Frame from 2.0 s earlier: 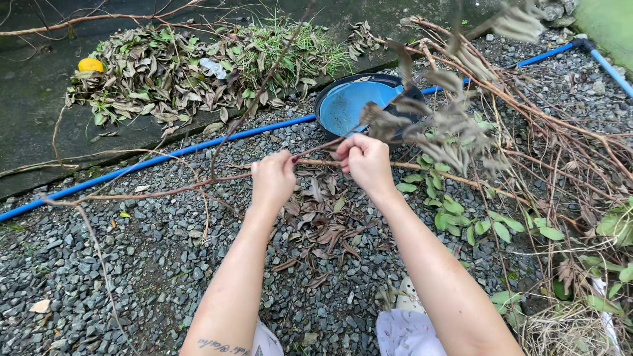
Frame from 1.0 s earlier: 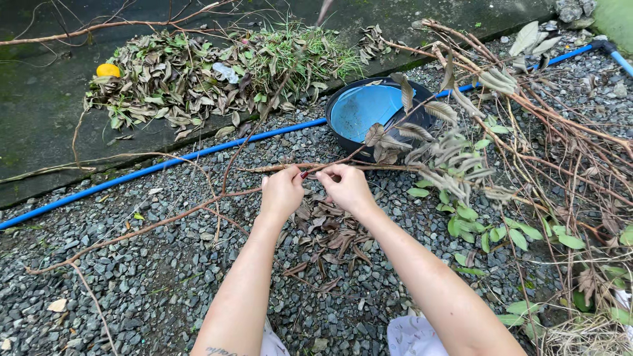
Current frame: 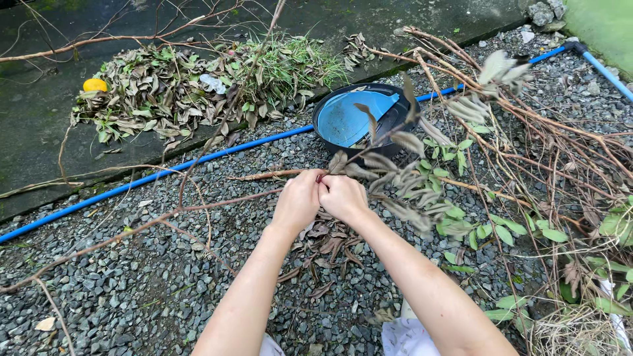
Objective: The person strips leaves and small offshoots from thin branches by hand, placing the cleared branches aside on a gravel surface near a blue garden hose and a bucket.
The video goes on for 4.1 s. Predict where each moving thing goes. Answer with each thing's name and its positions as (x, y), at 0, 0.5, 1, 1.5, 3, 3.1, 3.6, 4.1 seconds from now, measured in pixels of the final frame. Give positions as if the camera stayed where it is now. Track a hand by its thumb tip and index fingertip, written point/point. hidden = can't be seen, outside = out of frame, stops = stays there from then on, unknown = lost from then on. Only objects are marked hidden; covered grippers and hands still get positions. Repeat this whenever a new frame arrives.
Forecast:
long forked reddish branch: (182, 209) (174, 203) (165, 206) (160, 217) (172, 203) (177, 194) (168, 189) (164, 191)
twig with dried gray leaves: (435, 111) (459, 123) (404, 103) (404, 103) (428, 117) (424, 114) (414, 115) (421, 115)
left hand: (317, 182)/(322, 176) (314, 179)/(318, 175) (305, 167)/(304, 171) (307, 173)/(307, 175) (303, 185)/(301, 186) (304, 183)/(302, 185) (295, 172)/(293, 177) (296, 174)/(295, 175)
right hand: (322, 185)/(324, 188) (322, 181)/(327, 193) (321, 168)/(330, 153) (311, 164)/(328, 176) (333, 161)/(338, 174) (329, 165)/(334, 177) (338, 151)/(338, 150) (342, 153)/(337, 144)

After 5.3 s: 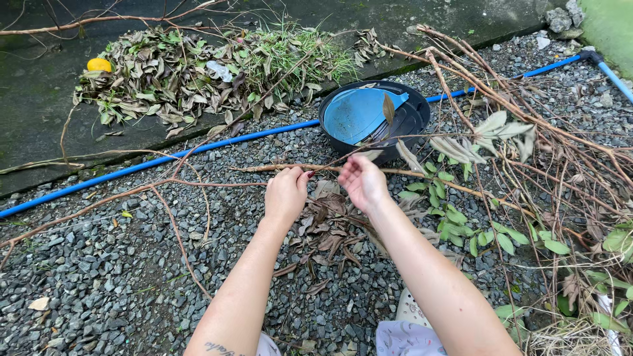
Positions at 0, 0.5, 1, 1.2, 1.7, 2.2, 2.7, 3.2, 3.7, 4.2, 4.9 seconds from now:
long forked reddish branch: (170, 180) (170, 180) (172, 182) (185, 181) (168, 197) stops
twig with dried gray leaves: (440, 136) (433, 134) (436, 127) (442, 132) (401, 143) (404, 135) (409, 141) (412, 143) (411, 135) (423, 137) (423, 132)
left hand: (306, 173)/(301, 179) (304, 172)/(300, 176) (303, 173)/(299, 176) (307, 179)/(304, 183) (328, 172)/(328, 169) (318, 165)/(317, 161) (315, 167)/(320, 160) (324, 171)/(325, 162) (313, 162)/(302, 158) (336, 159)/(334, 160) (345, 159)/(345, 157)
right hand: (356, 154)/(352, 159) (365, 148)/(364, 148) (354, 161)/(357, 153) (380, 140)/(369, 144) (334, 167)/(329, 176) (345, 157)/(337, 161) (325, 175)/(321, 171) (351, 154)/(343, 158) (358, 148)/(349, 153) (362, 154)/(356, 153) (386, 149)/(378, 151)

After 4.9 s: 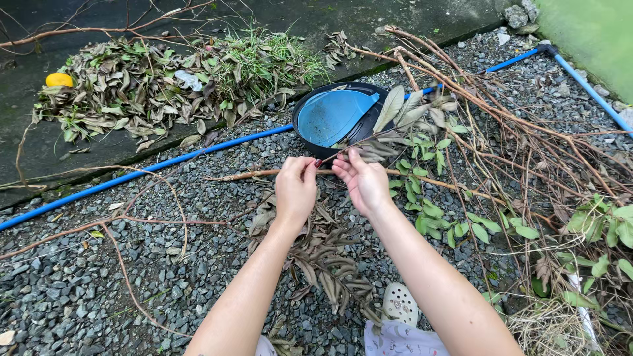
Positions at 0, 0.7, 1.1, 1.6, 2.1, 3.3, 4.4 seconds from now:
twig with dried gray leaves: (388, 132) (381, 125) (415, 142) (378, 121) (413, 140) (332, 121) (372, 129)
left hand: (314, 163)/(314, 161) (315, 156)/(315, 155) (357, 166)/(355, 161) (355, 158)/(352, 156) (372, 164)/(373, 156) (328, 156)/(336, 167) (349, 157)/(353, 158)
right hand: (354, 150)/(347, 153) (355, 151)/(353, 140) (366, 163)/(362, 159) (351, 183)/(349, 176) (383, 155)/(384, 146) (349, 166)/(345, 169) (360, 166)/(361, 164)

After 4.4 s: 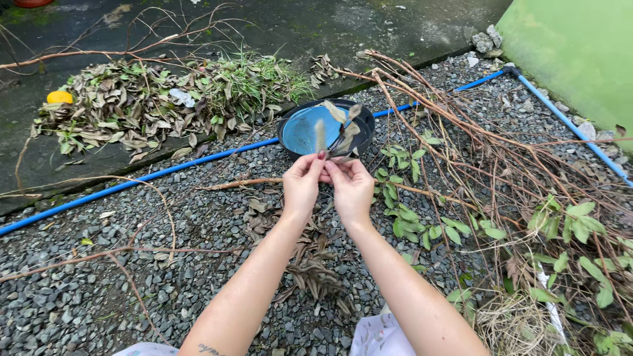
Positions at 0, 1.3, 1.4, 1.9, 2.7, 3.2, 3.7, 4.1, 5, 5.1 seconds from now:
twig with dried gray leaves: (341, 132) (339, 136) (340, 135) (343, 140) (340, 151) (349, 158) (358, 150) (366, 162) (337, 169) (329, 172)
left hand: (321, 156)/(326, 158) (329, 160)/(330, 160) (327, 160)/(330, 159) (329, 164)/(332, 165) (316, 153)/(325, 160) (325, 162)/(328, 159) (346, 157)/(349, 162) (346, 158)/(351, 162) (288, 165)/(294, 159) (271, 169)/(277, 164)
right hand: (330, 164)/(331, 162) (337, 159)/(334, 160) (337, 159)/(334, 161) (341, 154)/(343, 148) (338, 157)/(336, 155) (354, 155)/(362, 150) (357, 153)/(357, 143) (361, 154)/(355, 154) (327, 167)/(322, 168) (320, 173)/(317, 175)

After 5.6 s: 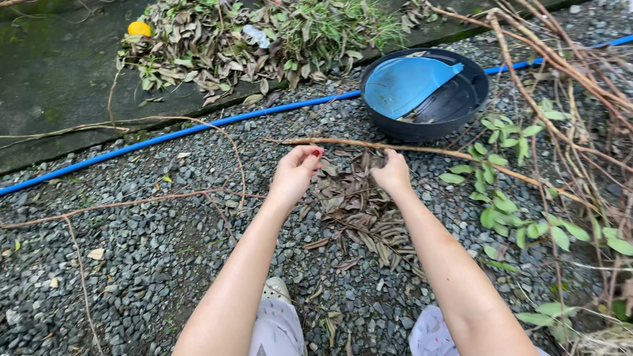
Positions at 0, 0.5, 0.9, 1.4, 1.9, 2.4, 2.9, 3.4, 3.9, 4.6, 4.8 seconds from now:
long forked reddish branch: (220, 190) (220, 190) (220, 185) (162, 148) (121, 155) (102, 143) (109, 141) (108, 133) (109, 129) (102, 127) (99, 124)
left hand: (315, 155)/(321, 152) (329, 162)/(336, 157) (328, 172)/(335, 166) (296, 180)/(293, 186) (287, 161)/(286, 166) (283, 161)/(277, 148) (277, 155)/(249, 131) (308, 163)/(291, 136) (302, 155)/(291, 134) (301, 159)/(291, 144) (297, 152)/(287, 141)
right hand: (373, 169)/(384, 155) (352, 219)/(343, 209) (356, 230)/(346, 222) (310, 181)/(303, 171) (304, 173)/(294, 167) (301, 181)/(296, 158) (316, 174)/(309, 155) (317, 158)/(313, 141) (315, 162)/(309, 156) (309, 165)/(303, 161) (306, 160)/(298, 156)

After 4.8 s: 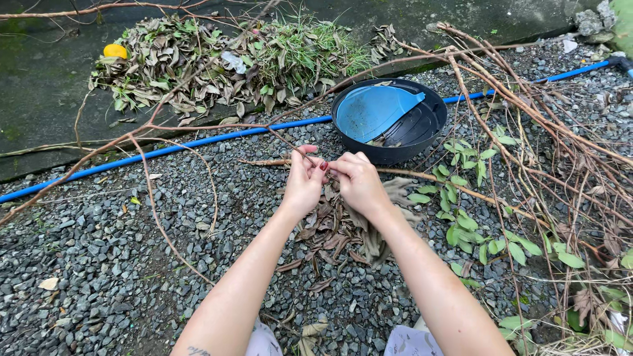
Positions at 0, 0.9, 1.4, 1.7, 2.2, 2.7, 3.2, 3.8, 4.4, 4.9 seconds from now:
long forked reddish branch: (150, 125) (130, 124) (136, 121) (161, 123) (125, 118) (140, 113) (147, 105) (182, 111) (143, 94) (158, 93)
left hand: (325, 164)/(316, 151) (314, 161)/(305, 149) (322, 159)/(310, 144) (335, 168)/(315, 143) (309, 161)/(303, 131) (345, 164)/(294, 127) (329, 151)/(274, 120) (342, 159)/(291, 128) (322, 145)/(266, 115) (326, 146)/(272, 117)
right hand: (336, 173)/(328, 168) (349, 167)/(350, 146) (350, 171)/(341, 165) (350, 164)/(343, 159) (355, 155)/(355, 151) (353, 155)/(352, 151) (339, 170)/(348, 158) (344, 165)/(345, 160) (351, 179)/(344, 165) (349, 177)/(348, 172)

